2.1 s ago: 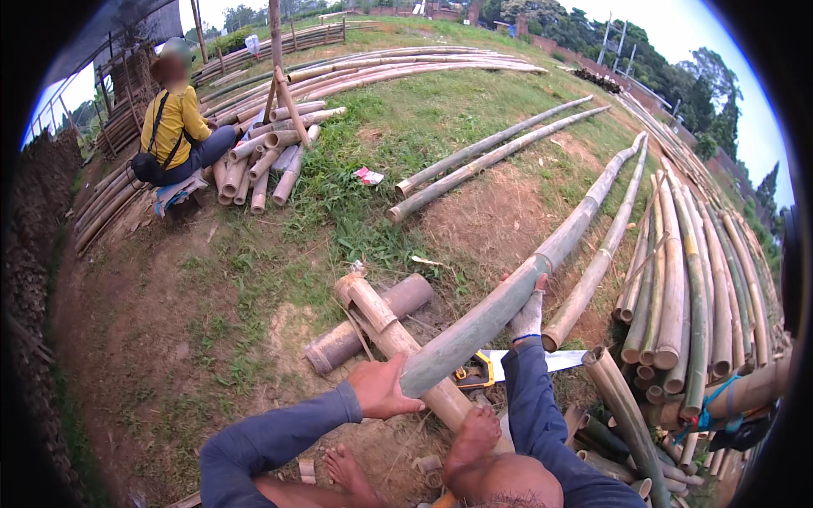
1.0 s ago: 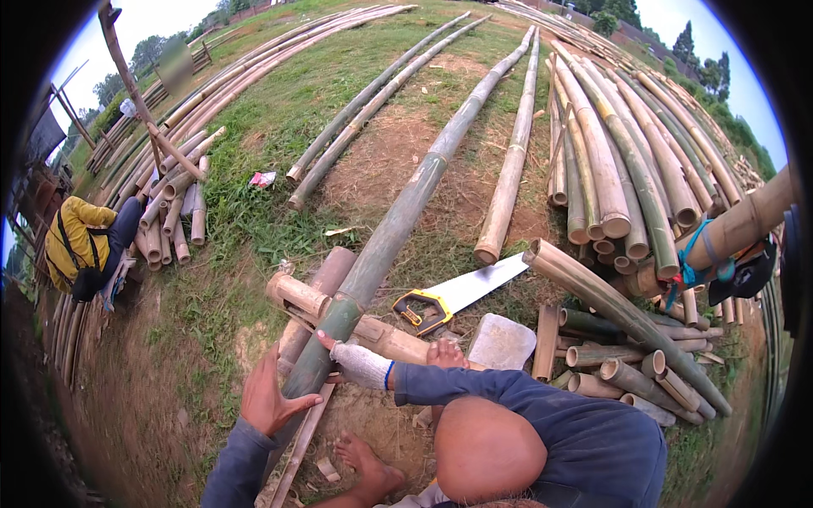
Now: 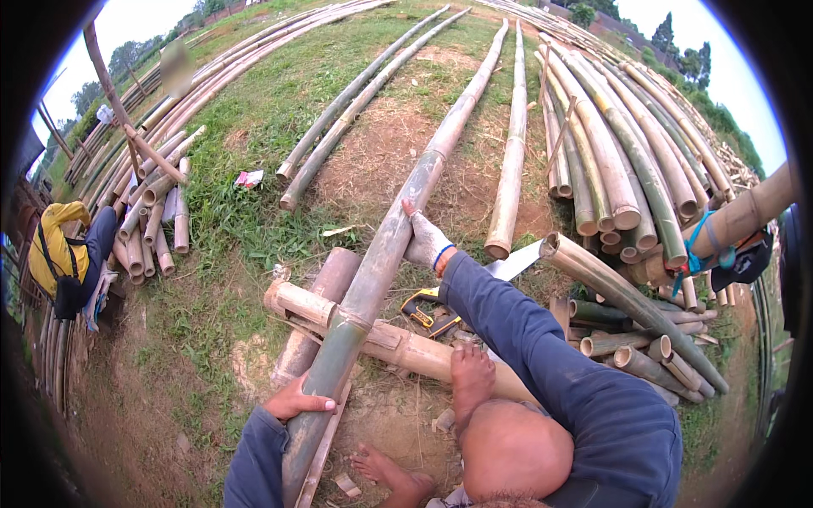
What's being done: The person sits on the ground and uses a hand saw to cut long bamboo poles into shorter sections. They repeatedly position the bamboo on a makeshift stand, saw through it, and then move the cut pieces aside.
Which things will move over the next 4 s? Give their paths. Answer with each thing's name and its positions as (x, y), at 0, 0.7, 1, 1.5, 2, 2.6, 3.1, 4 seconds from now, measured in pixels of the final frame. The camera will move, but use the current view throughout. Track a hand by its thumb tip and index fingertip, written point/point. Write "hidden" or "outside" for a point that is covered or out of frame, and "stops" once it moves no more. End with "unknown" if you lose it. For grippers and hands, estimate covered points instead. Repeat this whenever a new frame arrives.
long bamboo pole: (391, 239) (345, 319) (346, 308) (373, 263) (379, 258) (381, 254) (380, 254) (411, 252)
left hand: (332, 408)/(328, 373) outside/(220, 482) (322, 411)/(281, 363) (342, 369)/(315, 343) (292, 486)/(263, 451) (321, 406)/(283, 355) (346, 369)/(319, 335) (374, 387)/(342, 351)
right hand: (404, 215)/(391, 213) (362, 461)/(351, 453) (397, 453)/(383, 442) (417, 435)/(408, 425) (413, 433)/(404, 425) (412, 429)/(403, 423) (450, 363)/(452, 352) (407, 399)/(409, 391)

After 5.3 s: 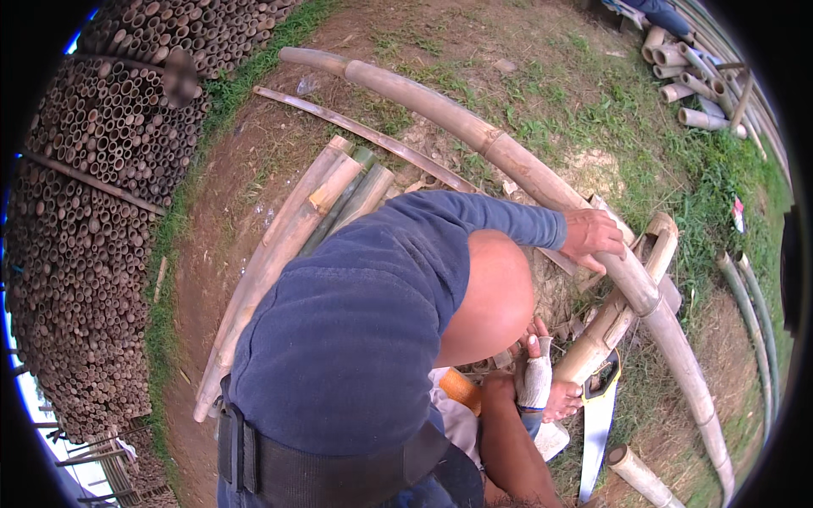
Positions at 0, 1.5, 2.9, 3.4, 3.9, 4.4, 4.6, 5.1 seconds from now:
long bamboo pole: (597, 235) (628, 341) (662, 323) stops
split bamboo measuring strip: (400, 150) (400, 150) (400, 150) (474, 204) (481, 211) (489, 248) (487, 249) (364, 158)
left hand: (601, 274)/(620, 257) (546, 273)/(583, 248) (519, 197)/(527, 180) (490, 235)/(513, 212) (483, 234)/(493, 211) (489, 275)/(512, 253) (487, 279)/(513, 259) (465, 253)/(461, 230)
right hand: (532, 337)/(537, 319) (678, 406)/(674, 381) (549, 316)/(576, 312) (534, 314)/(559, 305) (507, 313)/(535, 289) (522, 312)/(542, 288) (527, 317)/(544, 293) (536, 345)/(546, 323)

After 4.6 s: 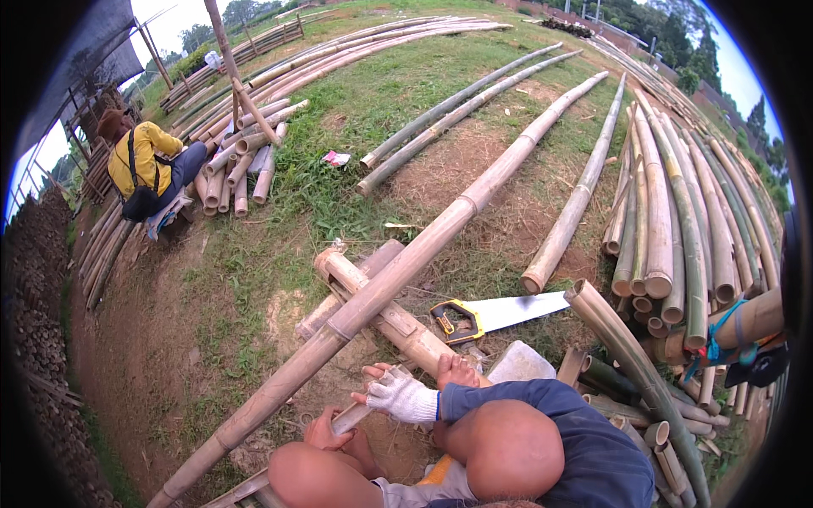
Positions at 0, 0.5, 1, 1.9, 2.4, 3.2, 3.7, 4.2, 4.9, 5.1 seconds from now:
long bamboo pole: (387, 286) (387, 286) (387, 286) (381, 290) (393, 278) (382, 288) (389, 280) (403, 263) (416, 252) (408, 259)
split bamboo measuring strip: (324, 434) (240, 498) (219, 481) (219, 444) (227, 427) (250, 411) (258, 402) (265, 394) stops
hand saw with yellow and black handle: (493, 314) (493, 314) (493, 314) (493, 314) (493, 314) (493, 314) (493, 314) (489, 308) (491, 336) (518, 330)
left hand: (355, 435)/(340, 410) (329, 450)/(310, 449) (300, 446)/(270, 434) (277, 414)/(253, 404) (274, 401)/(251, 390) (324, 357)/(305, 340) (330, 347)/(311, 332) stops
right hand: (380, 409)/(353, 399) (405, 402)/(386, 393) (375, 386)/(353, 379) (332, 357)/(312, 338) (348, 326)/(330, 306) (407, 306)/(410, 286) (465, 331)/(464, 334) (464, 320)/(459, 324) (490, 324)/(475, 333) (491, 347)/(482, 336)

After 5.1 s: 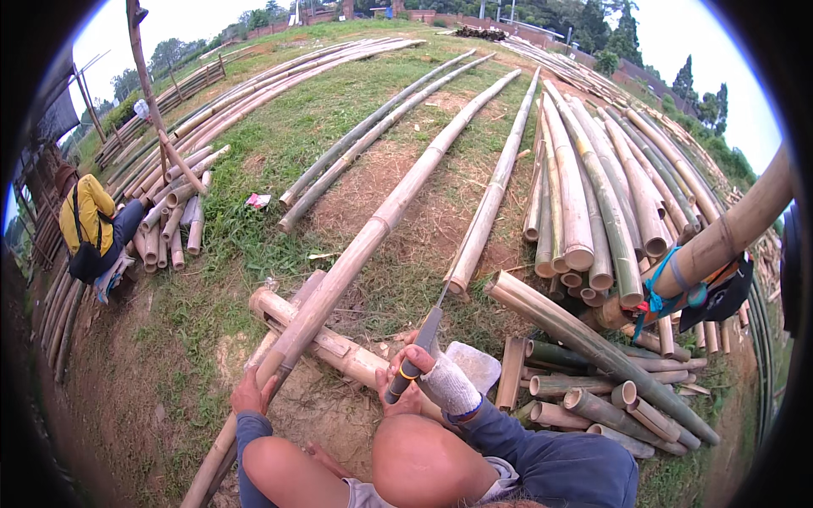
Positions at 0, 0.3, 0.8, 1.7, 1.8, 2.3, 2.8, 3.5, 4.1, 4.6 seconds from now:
long bamboo pole: (333, 286) (331, 289) (328, 293) (317, 310) (323, 303) (334, 287) (334, 289) (314, 315) (308, 321) (305, 328)
split bamboo measuring strip: (229, 432) (224, 442) (215, 454) (210, 450) (213, 441) (219, 436) (218, 436) (213, 448) (190, 456) (179, 450)
hand saw with yellow and black handle: (429, 328) (413, 274) (316, 362) (286, 357) (282, 347) (305, 371) (336, 398) (322, 390) (275, 371) (326, 393)
right hand: (407, 348)/(401, 340) (470, 354)/(417, 303) (422, 390)/(395, 350) (338, 394)/(337, 375) (334, 388)/(334, 362) (350, 420)/(345, 392) (389, 450)/(376, 420) (377, 431)/(363, 404) (324, 392)/(322, 364) (382, 420)/(371, 399)

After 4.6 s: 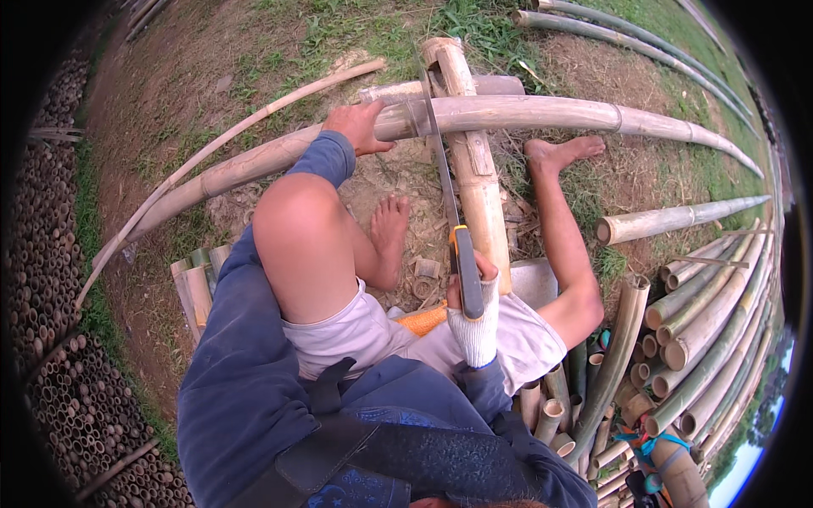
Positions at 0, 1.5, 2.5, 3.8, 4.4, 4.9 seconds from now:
hand saw with yellow and black handle: (451, 210) (445, 171) (441, 171) (434, 132) (439, 164) (455, 271)
right hand: (457, 275)/(473, 251) (454, 243)/(470, 215) (449, 243)/(463, 209) (443, 208)/(456, 181) (447, 234)/(461, 206) (463, 333)/(476, 308)

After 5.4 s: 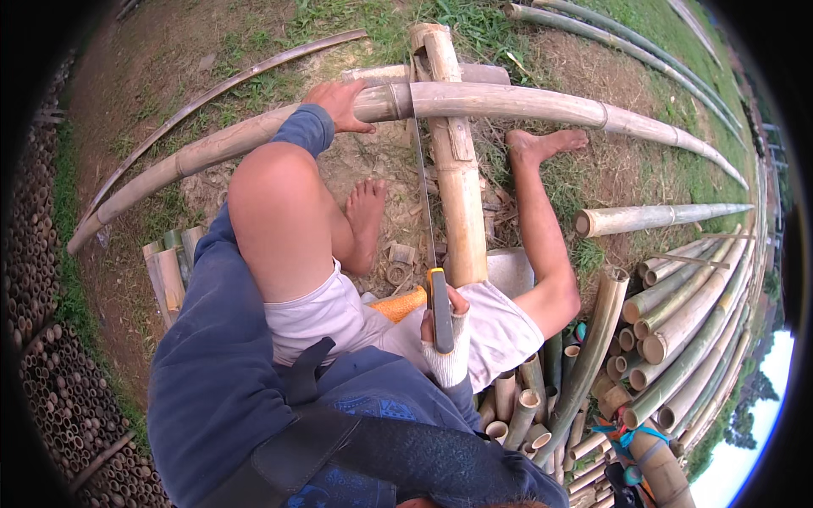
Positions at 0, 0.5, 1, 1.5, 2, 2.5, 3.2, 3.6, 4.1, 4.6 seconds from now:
long bamboo pole: (451, 99) (447, 100) (445, 97) (445, 100) (447, 99) (450, 99) (447, 99) (445, 99) (446, 98) (551, 106)
hand saw with yellow and black handle: (428, 235) (418, 130) (409, 79) (420, 160) (428, 250) (427, 217) (430, 247) (414, 122) (414, 126) (400, 163)
left hand: (372, 129)/(365, 86) (371, 128)/(363, 84) (372, 128)/(364, 83) (372, 130)/(365, 85) (369, 130)/(365, 87) (369, 131)/(366, 84) (383, 128)/(381, 84) (382, 127)/(383, 81) (379, 132)/(380, 83) (379, 180)/(384, 123)
right hand: (430, 303)/(446, 275) (421, 214)/(435, 188) (413, 155)/(426, 130) (425, 229)/(440, 198) (431, 307)/(446, 284) (428, 289)/(442, 261) (432, 312)/(448, 285) (415, 188)/(427, 160) (414, 185)/(428, 161) (389, 246)/(398, 215)

